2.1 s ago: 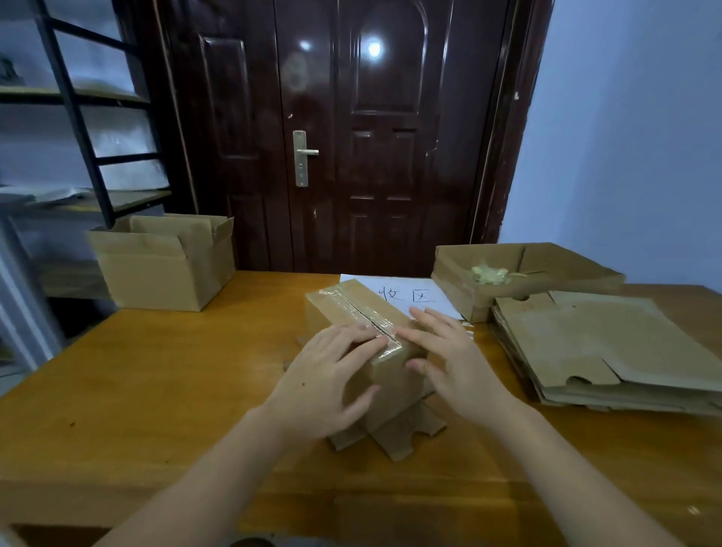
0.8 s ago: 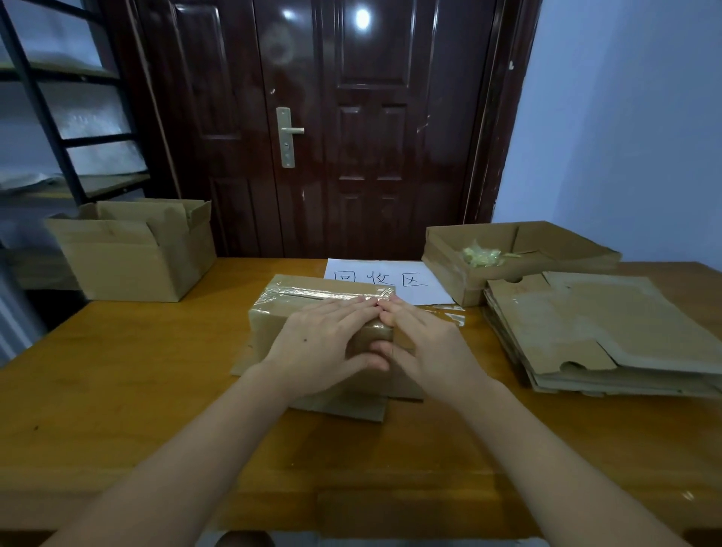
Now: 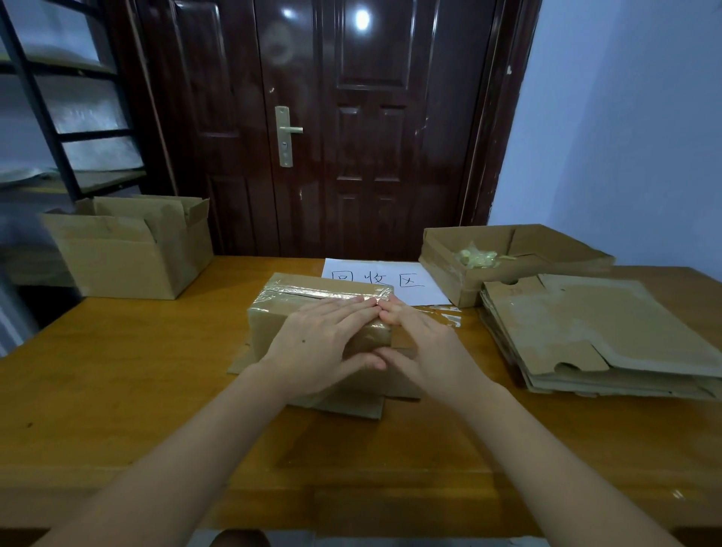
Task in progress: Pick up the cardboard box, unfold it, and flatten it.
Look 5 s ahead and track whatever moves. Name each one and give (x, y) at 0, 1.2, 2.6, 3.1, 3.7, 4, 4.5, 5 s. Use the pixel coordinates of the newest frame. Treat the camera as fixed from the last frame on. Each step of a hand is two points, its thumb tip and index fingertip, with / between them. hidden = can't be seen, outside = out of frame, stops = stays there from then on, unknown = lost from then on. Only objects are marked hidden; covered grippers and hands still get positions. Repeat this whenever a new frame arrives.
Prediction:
left hand: (383, 353)/(374, 306) (389, 363)/(366, 306) (389, 354)/(361, 311) (386, 354)/(357, 310) (387, 359)/(358, 311) (372, 360)/(353, 306) (353, 360)/(337, 301) (344, 361)/(333, 304)
right hand: (376, 352)/(379, 308) (364, 348)/(378, 311) (373, 330)/(374, 312) (364, 326)/(362, 310) (380, 305)/(381, 312) (364, 322)/(359, 318) (350, 328)/(337, 318) (360, 307)/(344, 297)

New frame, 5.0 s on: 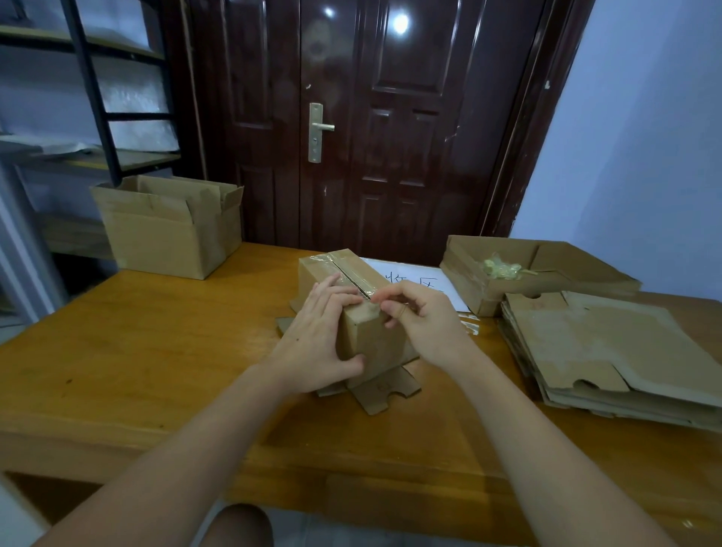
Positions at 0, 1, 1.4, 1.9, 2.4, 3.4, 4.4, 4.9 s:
strip of clear packing tape: (350, 279) (348, 279) (351, 281) (350, 281) (351, 282) (359, 282) (344, 267) (359, 262)
left hand: (365, 354)/(359, 298) (372, 354)/(357, 296) (370, 352)/(356, 296) (374, 354)/(355, 296) (369, 354)/(355, 297) (371, 357)/(357, 297) (362, 345)/(316, 283) (383, 347)/(310, 279)
right hand: (386, 304)/(372, 292) (359, 328)/(366, 312) (353, 344)/(367, 316) (355, 335)/(361, 339) (369, 332)/(374, 315) (392, 314)/(394, 314) (347, 311)/(339, 307) (343, 306)/(344, 310)

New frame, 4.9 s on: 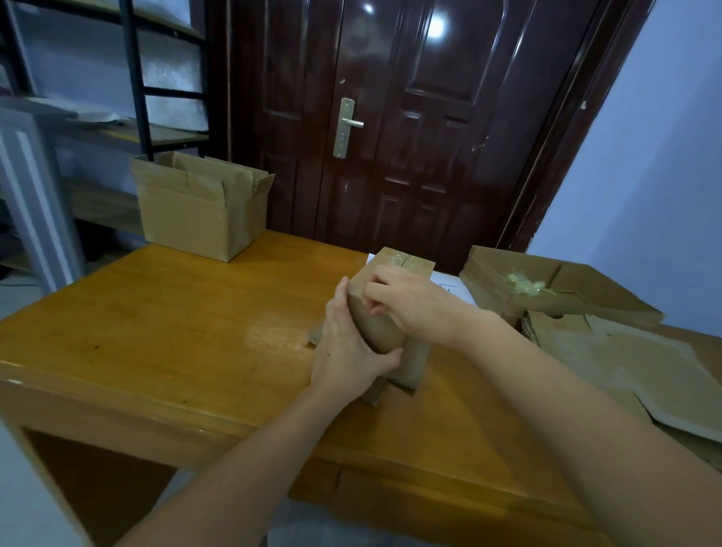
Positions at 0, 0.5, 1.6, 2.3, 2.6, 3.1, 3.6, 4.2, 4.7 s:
strip of clear packing tape: (395, 263) (393, 265) (403, 271) (399, 273) (397, 275) (407, 275) (404, 274) (397, 288) (392, 284)
left hand: (407, 350)/(343, 275) (410, 350)/(343, 287) (408, 352)/(349, 290) (410, 353)/(354, 290) (414, 352)/(355, 288) (406, 353)/(358, 290) (412, 354)/(359, 288) (408, 352)/(355, 286) (396, 333)/(370, 284)
right hand: (374, 305)/(376, 309) (374, 314)/(362, 300) (367, 304)/(378, 298) (373, 317)/(371, 305) (383, 313)/(377, 310) (389, 304)/(376, 294) (387, 309)/(373, 294) (386, 322)/(401, 291) (389, 312)/(390, 310)

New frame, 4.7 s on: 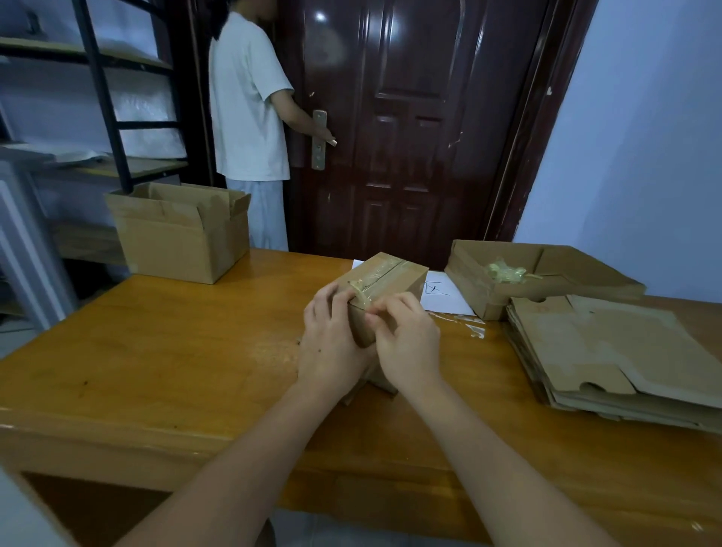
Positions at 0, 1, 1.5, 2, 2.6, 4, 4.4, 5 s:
small brown cardboard box: (371, 319) (375, 322) (369, 313) (368, 318) (366, 315) (374, 328) (380, 330) (381, 336)
strip of clear packing tape: (368, 286) (366, 280) (349, 277) (348, 279) (363, 279) (364, 297) (358, 292) (384, 285)
left hand: (379, 334)/(348, 289) (382, 341)/(350, 290) (364, 327)/(330, 280) (369, 336)/(338, 287) (369, 335)/(338, 287) (363, 344)/(341, 288) (366, 349)/(345, 291) (365, 356)/(348, 295)
right hand: (368, 314)/(368, 312) (368, 315)/(354, 305) (378, 302)/(378, 312) (336, 301)/(350, 281) (353, 292)/(362, 305) (365, 286)/(352, 280) (360, 277)/(347, 264) (392, 282)/(388, 280)

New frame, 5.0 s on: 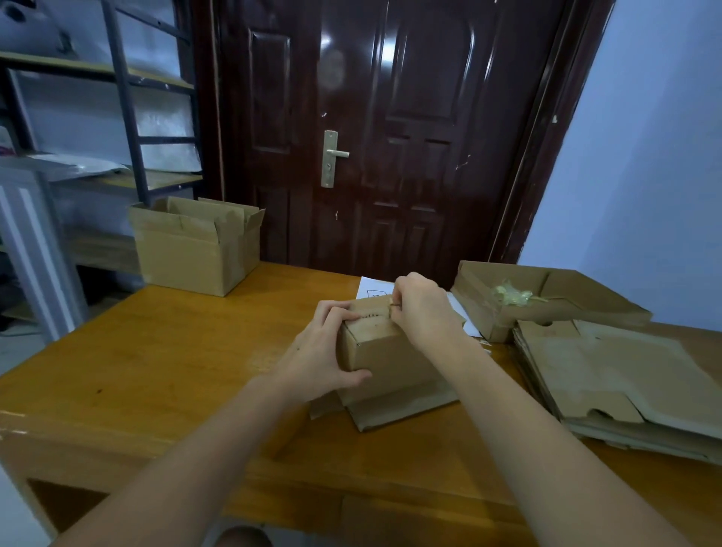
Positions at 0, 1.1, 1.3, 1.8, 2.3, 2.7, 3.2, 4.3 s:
strip of clear packing tape: (394, 305) (399, 304) (397, 302) (430, 296) (430, 302) (428, 305) (433, 305) (440, 309)
left hand: (373, 375)/(358, 313) (376, 376)/(360, 315) (376, 376)/(360, 316) (377, 379)/(361, 317) (420, 343)/(389, 301) (411, 348)/(398, 303) (424, 349)/(399, 308) (424, 350)/(399, 310)
right hand: (401, 301)/(398, 300) (397, 301)/(393, 304) (390, 298)/(391, 293) (424, 296)/(421, 296) (418, 301)/(425, 313) (427, 302)/(421, 308) (427, 303)/(429, 309) (452, 311)/(450, 320)

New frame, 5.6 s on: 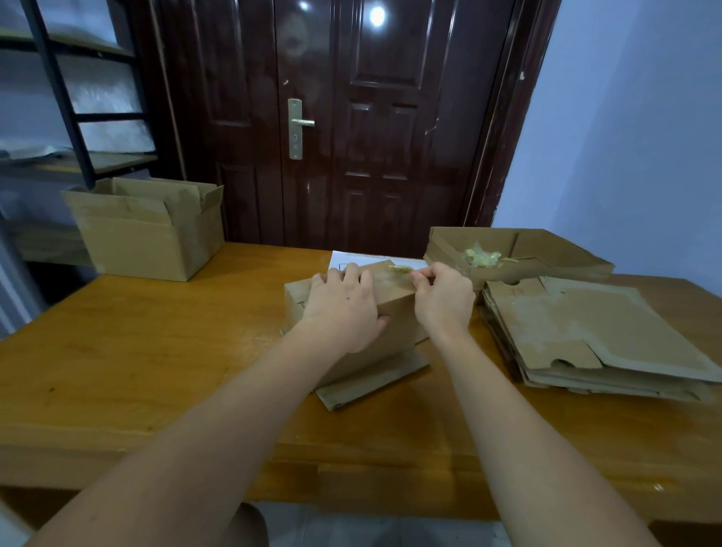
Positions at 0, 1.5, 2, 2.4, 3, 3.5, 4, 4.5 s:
strip of clear packing tape: (405, 271) (409, 282) (420, 289) (406, 282) (414, 287) (410, 290) (424, 290) (424, 293)
left hand: (389, 314)/(363, 276) (424, 321)/(372, 282) (424, 322)/(375, 284) (424, 319)/(386, 277) (423, 323)/(386, 284) stops
right hand: (417, 269)/(416, 279) (398, 292)/(390, 283) (417, 295)/(413, 279) (401, 281)/(400, 276) (416, 253)/(413, 278) (407, 276)/(417, 271) (419, 264)/(419, 274) (431, 288)/(423, 282)

